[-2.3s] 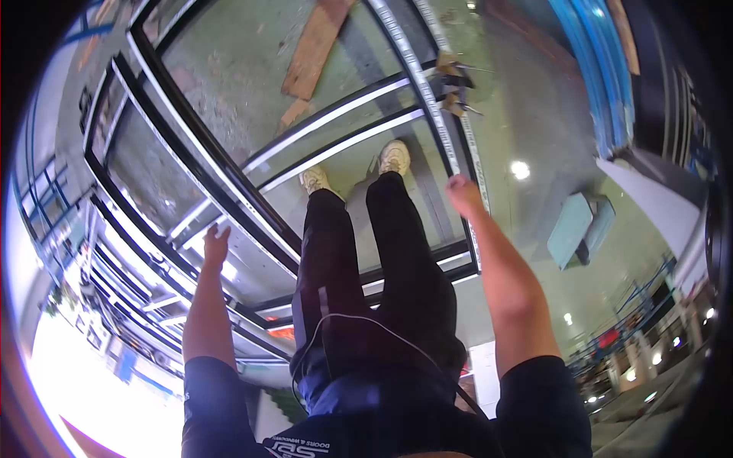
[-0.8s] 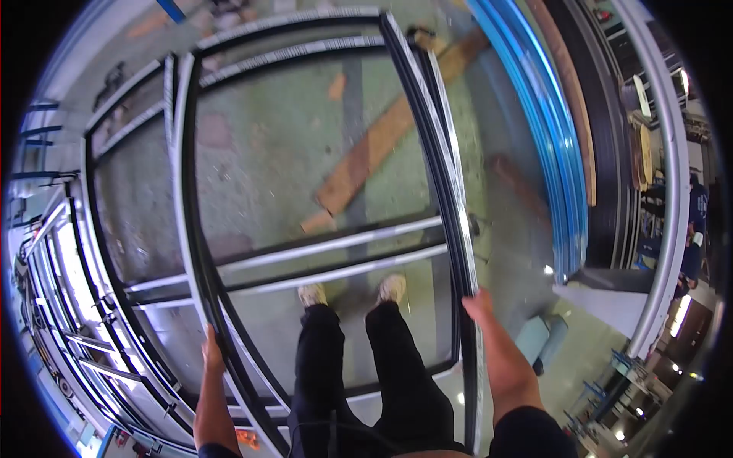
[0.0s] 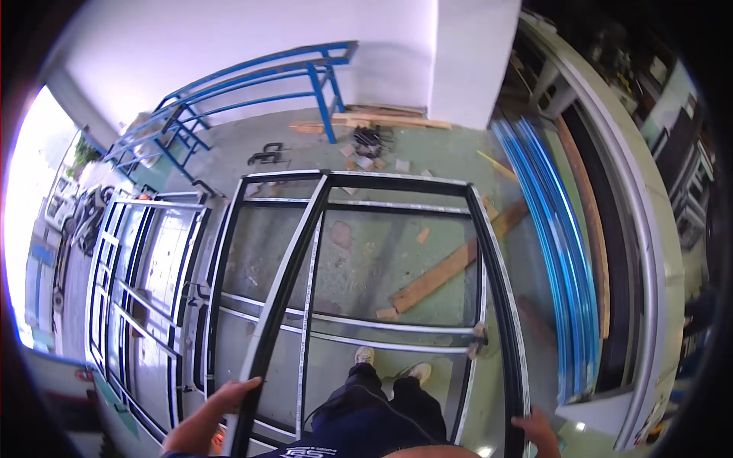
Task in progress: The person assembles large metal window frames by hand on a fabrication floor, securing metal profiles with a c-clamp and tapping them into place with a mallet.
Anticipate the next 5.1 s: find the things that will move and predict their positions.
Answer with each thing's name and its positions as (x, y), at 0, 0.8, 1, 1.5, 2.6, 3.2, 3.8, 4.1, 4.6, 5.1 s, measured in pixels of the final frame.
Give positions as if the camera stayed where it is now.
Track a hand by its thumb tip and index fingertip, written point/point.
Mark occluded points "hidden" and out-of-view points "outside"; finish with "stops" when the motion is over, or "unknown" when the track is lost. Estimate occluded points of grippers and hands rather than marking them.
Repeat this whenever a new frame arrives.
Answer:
black metal window frame: (387, 332) (364, 422) (369, 401) (374, 406) outside outside outside outside outside hidden
left hand: (255, 374)/(260, 384) (272, 389)/(286, 400) (260, 386)/(272, 395) (244, 355)/(253, 368) (358, 328)/(353, 330) (460, 415)/(447, 407) outside outside unknown
right hand: (521, 412)/(518, 407) (530, 382)/(516, 383) (508, 435)/(495, 433) outside outside outside outside outside unknown

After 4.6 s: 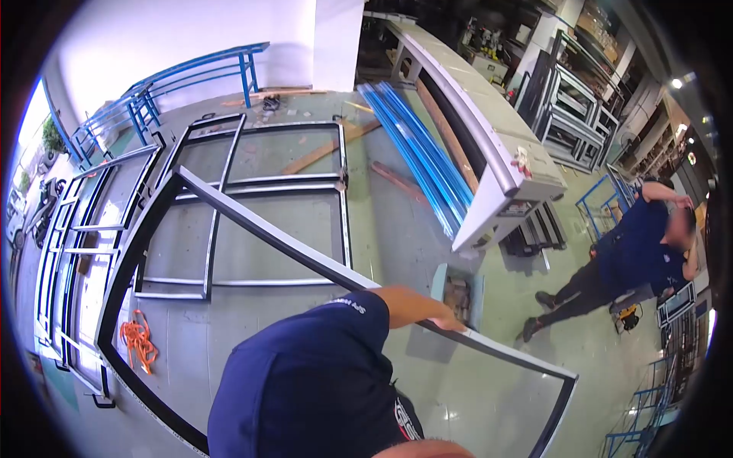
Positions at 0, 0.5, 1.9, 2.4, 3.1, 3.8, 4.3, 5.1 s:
black metal window frame: (326, 372) (460, 450) outside outside hidden hidden hidden hidden
left hand: (466, 329)/(454, 325) (478, 363)/(457, 357) outside outside unknown
right hand: (499, 362)/(486, 367) outside outside outside unknown

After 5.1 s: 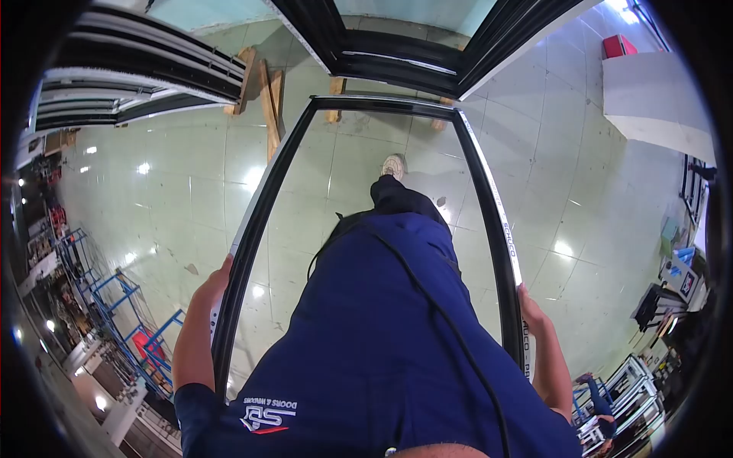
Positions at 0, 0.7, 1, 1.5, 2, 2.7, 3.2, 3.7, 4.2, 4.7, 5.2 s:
black metal window frame: (376, 263) (373, 177) (366, 119) (372, 34) (385, 61) hidden hidden hidden hidden hidden hidden
left hand: (229, 255)/(236, 275) (204, 161)/(210, 193) (200, 121)/(196, 155) (200, 81)/(195, 99) (203, 35)/(225, 36) outside unknown
right hand: (523, 284)/(507, 301) (549, 232)/(533, 263) (555, 199)/(539, 235) (581, 161)/(584, 172) (593, 114)/(596, 117) outside unknown

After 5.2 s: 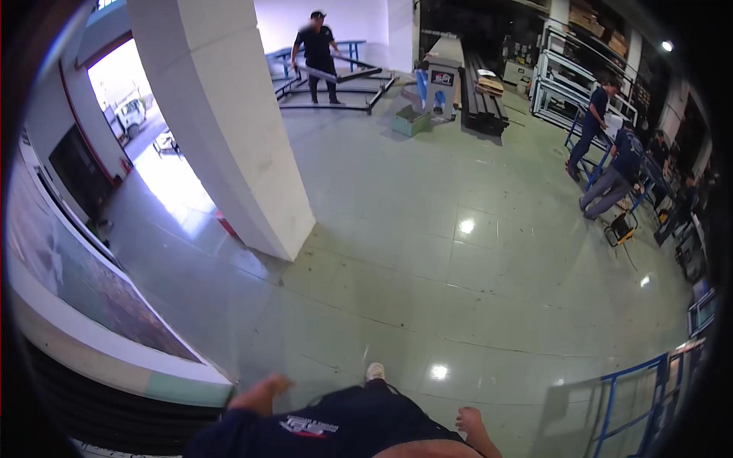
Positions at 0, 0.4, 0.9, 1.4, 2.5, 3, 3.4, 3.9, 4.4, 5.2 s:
left hand: (295, 382)/(292, 388) (396, 230)/(391, 227) (362, 266)/(358, 266) (427, 143)/(423, 145) (460, 119)/(456, 121) (453, 111)/(451, 113) (426, 116)/(425, 118) (419, 120)/(417, 125) (370, 107)/(367, 110) (339, 95)/(337, 100)
right hand: (460, 408)/(461, 408) (483, 351)/(483, 351) (516, 224)/(518, 224) (501, 217)/(504, 222) (510, 149)/(510, 152) (509, 141)/(510, 145) (481, 119)/(480, 121) (438, 103)/(437, 104) (415, 100)/(414, 102) (368, 87)/(368, 89)

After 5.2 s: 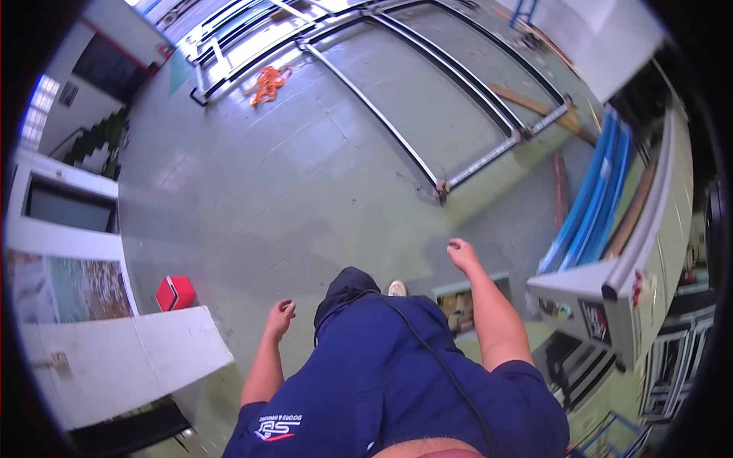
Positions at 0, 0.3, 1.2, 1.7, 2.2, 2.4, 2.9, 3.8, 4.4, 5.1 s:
left hand: (294, 304)/(290, 300) (293, 256)/(289, 259) (336, 72)/(336, 73) (403, 65)/(404, 71) unknown
right hand: (450, 248)/(452, 242) (451, 202)/(453, 199) (465, 118)/(468, 123) (459, 153)/(456, 159) unknown

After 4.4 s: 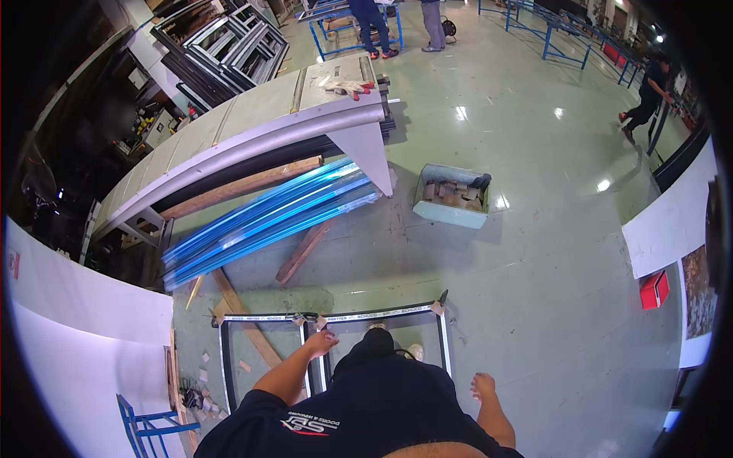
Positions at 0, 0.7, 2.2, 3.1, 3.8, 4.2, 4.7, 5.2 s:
black C-clamp: (442, 299) (442, 299) (441, 300) (452, 287) (458, 270) stops
small wooden pad: (436, 308) (436, 308) (436, 308) (436, 308) (431, 297) (426, 283) (405, 259) (405, 259)
left hand: (338, 339)/(332, 335) (343, 332)/(341, 329) (378, 339)/(376, 336) (377, 340)/(375, 338) (374, 336)/(373, 333) (331, 326)/(326, 315) (307, 323)/(302, 320) (301, 318)/(308, 322)
right hand: (473, 378)/(472, 375) (447, 327)/(453, 325) (441, 301)/(446, 301) (451, 285)/(453, 287) (435, 308)/(438, 300) (438, 290)/(433, 277) (404, 313)/(397, 301) (405, 308)/(399, 301)

